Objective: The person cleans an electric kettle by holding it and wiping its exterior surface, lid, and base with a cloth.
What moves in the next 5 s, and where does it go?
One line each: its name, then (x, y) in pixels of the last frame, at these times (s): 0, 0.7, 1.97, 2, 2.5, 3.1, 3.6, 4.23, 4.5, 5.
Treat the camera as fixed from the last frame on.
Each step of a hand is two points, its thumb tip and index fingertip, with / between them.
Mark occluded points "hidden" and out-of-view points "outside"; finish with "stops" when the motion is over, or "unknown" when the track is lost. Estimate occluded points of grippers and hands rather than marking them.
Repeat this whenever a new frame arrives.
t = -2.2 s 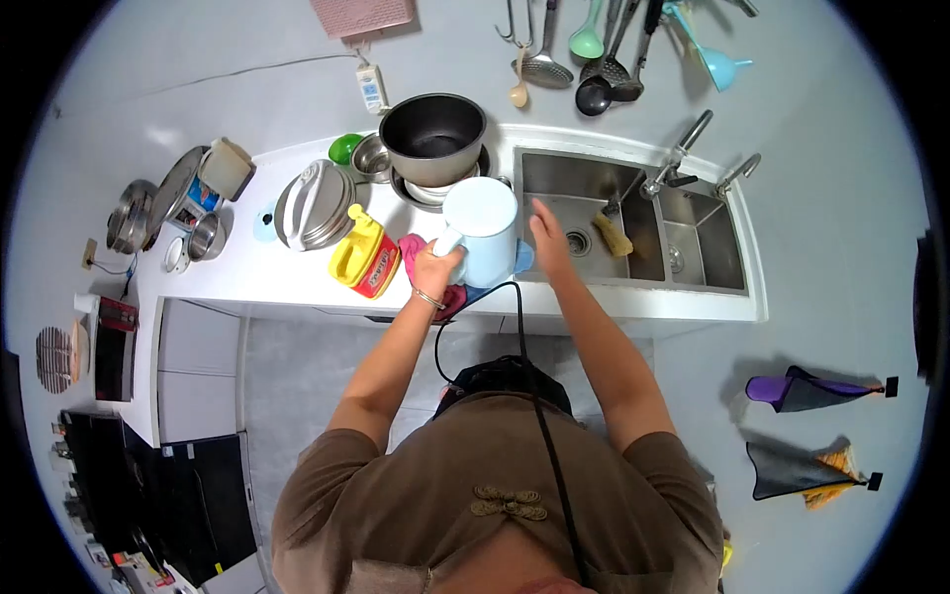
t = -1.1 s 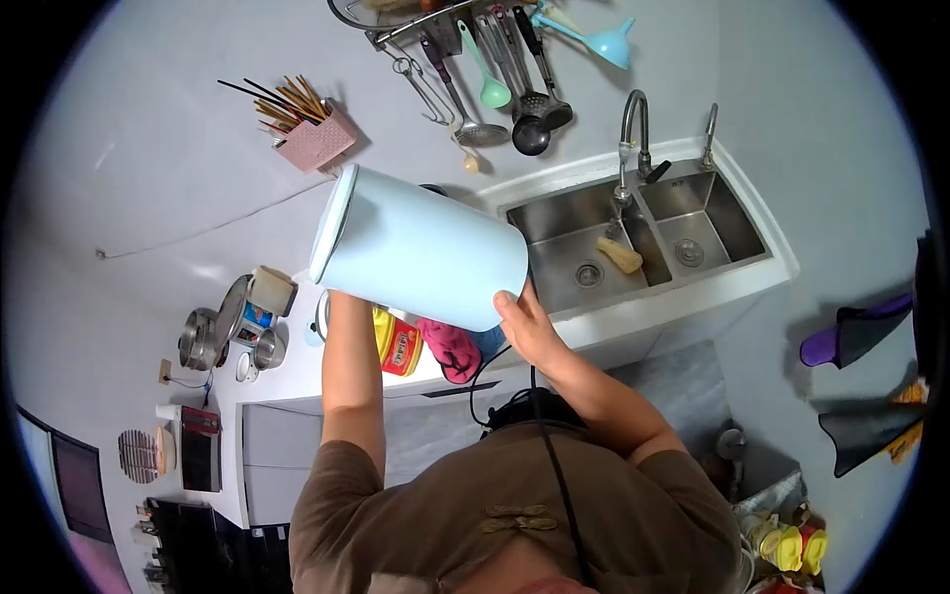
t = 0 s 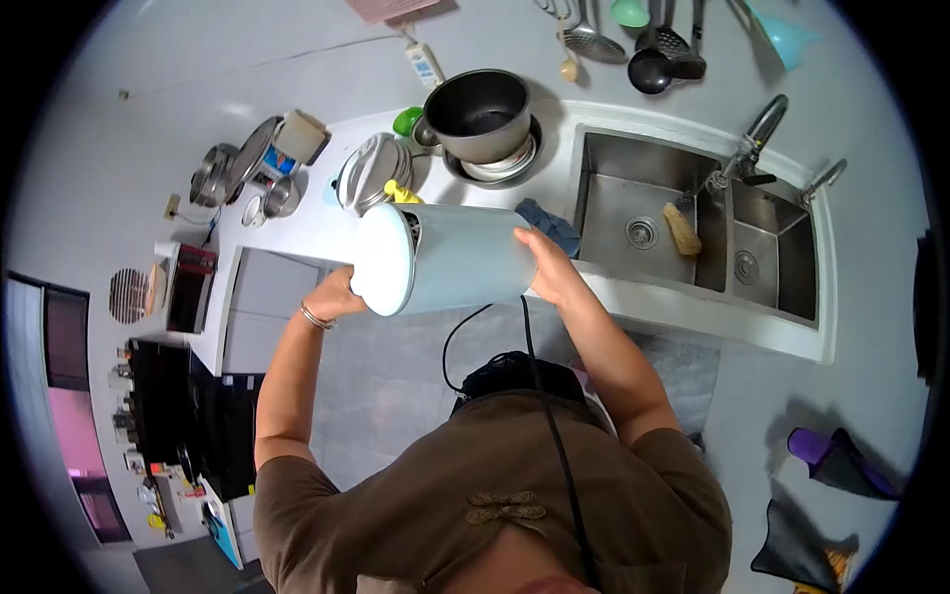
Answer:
light blue electric kettle: (442, 260) (401, 310) (482, 262) (483, 261) (474, 270) (479, 268) (518, 217) (521, 211) (517, 228) (517, 228)
pink cloth with dark backing: (473, 248) (471, 237) (472, 215) (474, 214) (472, 220) (489, 220) (553, 217) (552, 169) (486, 167) (481, 207)
left hand: (379, 302)/(385, 280) (366, 363)/(366, 353) (459, 302)/(459, 294) (460, 302)/(459, 295) (458, 304)/(457, 297) (457, 302)/(456, 297) (488, 252)/(480, 258) (478, 255)/(472, 256) (472, 268)/(463, 261) (481, 294)/(460, 284)
right hand: (519, 230)/(497, 228) (469, 271)/(465, 236) (464, 201)/(460, 192) (464, 201)/(461, 193) (468, 212)/(466, 205) (483, 221)/(481, 210) (519, 171)/(516, 175) (544, 143)/(522, 145) (458, 167)/(457, 161) (263, 233)/(247, 198)

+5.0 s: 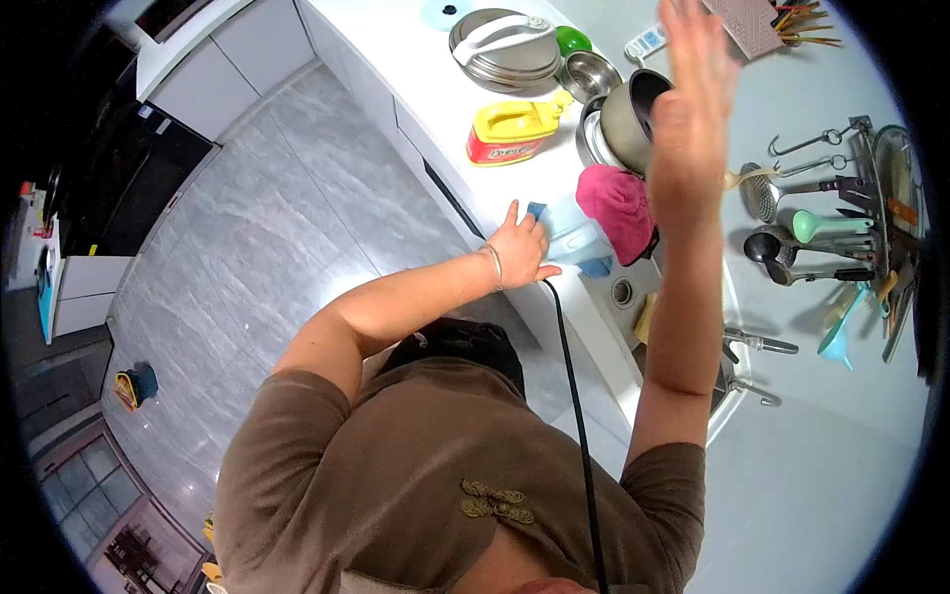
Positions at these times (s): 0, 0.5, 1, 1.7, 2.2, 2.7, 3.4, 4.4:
left hand: (554, 272)/(534, 239) (528, 256)/(508, 223) (495, 253)/(478, 224) (454, 261)/(440, 237) (440, 254)/(429, 238) (386, 251)/(386, 213) (354, 256)/(351, 223) (334, 251)/(332, 219)
right hand: (658, 92)/(654, 12) (637, 60)/outside (606, 71)/outside (612, 94)/(607, 17) (572, 92)/(573, 27) (570, 100)/(572, 46) unknown

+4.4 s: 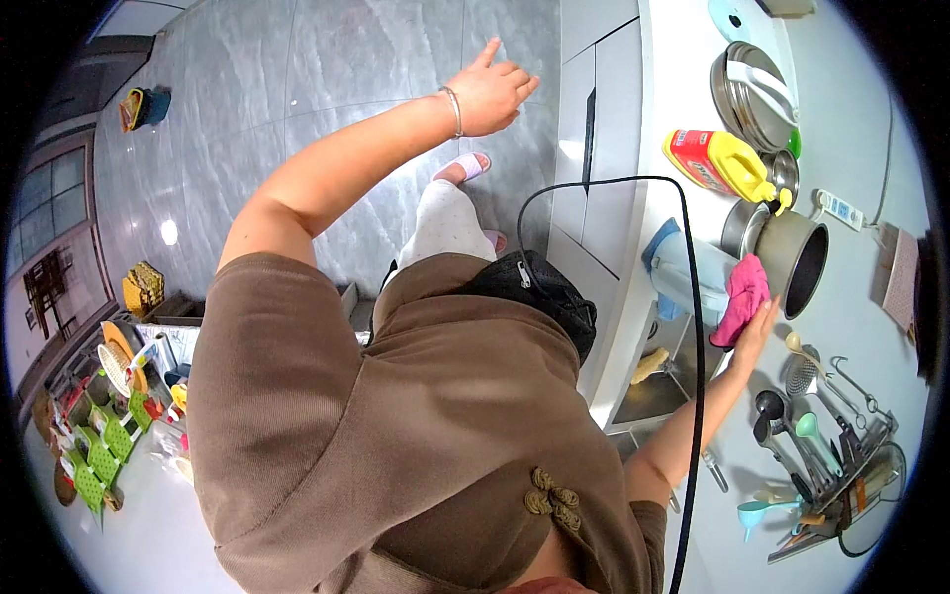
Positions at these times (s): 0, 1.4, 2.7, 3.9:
light blue electric kettle: (693, 278) (693, 278) (697, 291) (697, 308)
pink cloth with dark backing: (742, 298) (754, 300) (754, 293) (751, 373)
left hand: (508, 109)/(535, 80) (701, 313)/(699, 287) (702, 311)/(700, 297) (670, 351)/(676, 339)
right hand: (767, 303)/(777, 294) (747, 305)/(767, 301) (755, 297)/(765, 288) (762, 373)/(776, 366)

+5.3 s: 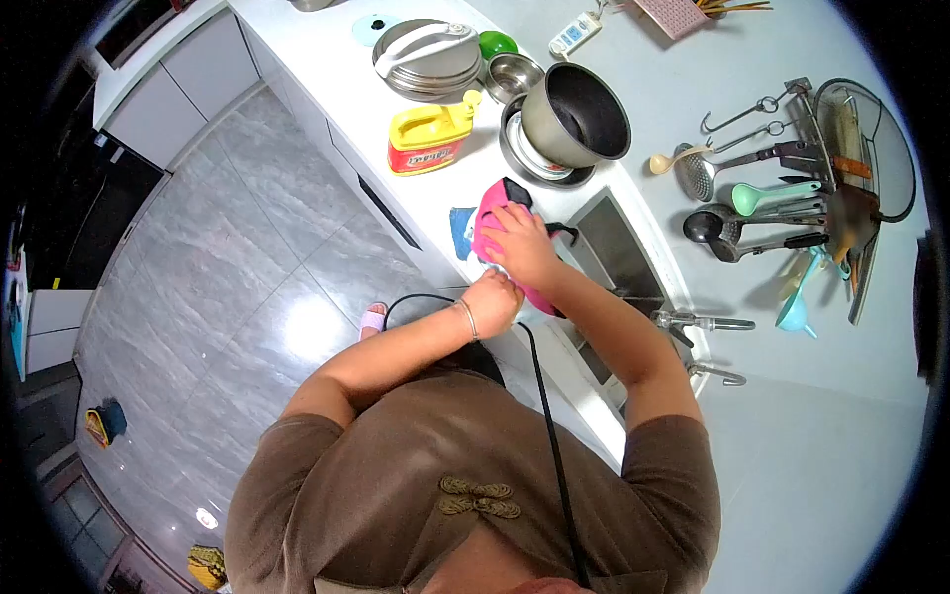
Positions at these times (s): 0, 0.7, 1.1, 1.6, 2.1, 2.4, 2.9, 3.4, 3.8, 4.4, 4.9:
pink cloth with dark backing: (503, 230) (502, 257) (504, 240) (504, 240) (508, 236) (497, 225) (508, 251) (490, 224) (509, 253) (491, 222) (516, 249)
right hand: (492, 253)/(487, 232) (519, 287)/(509, 263) (497, 243)/(493, 214) (503, 250)/(498, 216) (502, 237)/(506, 206) (484, 192)/(492, 176) (517, 284)/(507, 247) (477, 202)/(485, 184) (520, 286)/(515, 247) (481, 190)/(495, 180) (514, 253)/(520, 217)

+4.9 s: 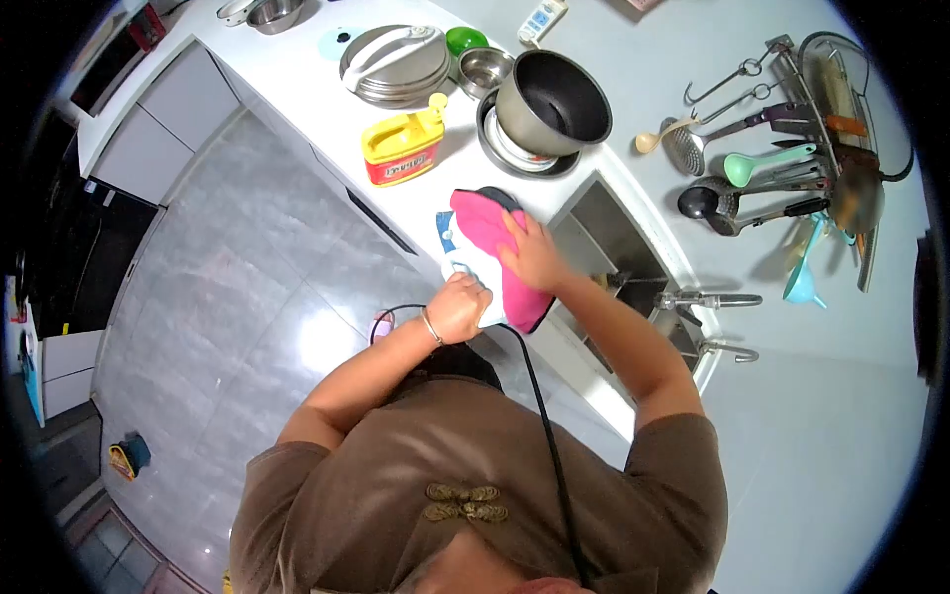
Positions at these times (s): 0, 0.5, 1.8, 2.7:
pink cloth with dark backing: (502, 249) (491, 213) (509, 248) (505, 254)
right hand: (500, 253)/(503, 217) (476, 180)/(487, 181) (503, 258)/(499, 224) (503, 253)/(503, 218)

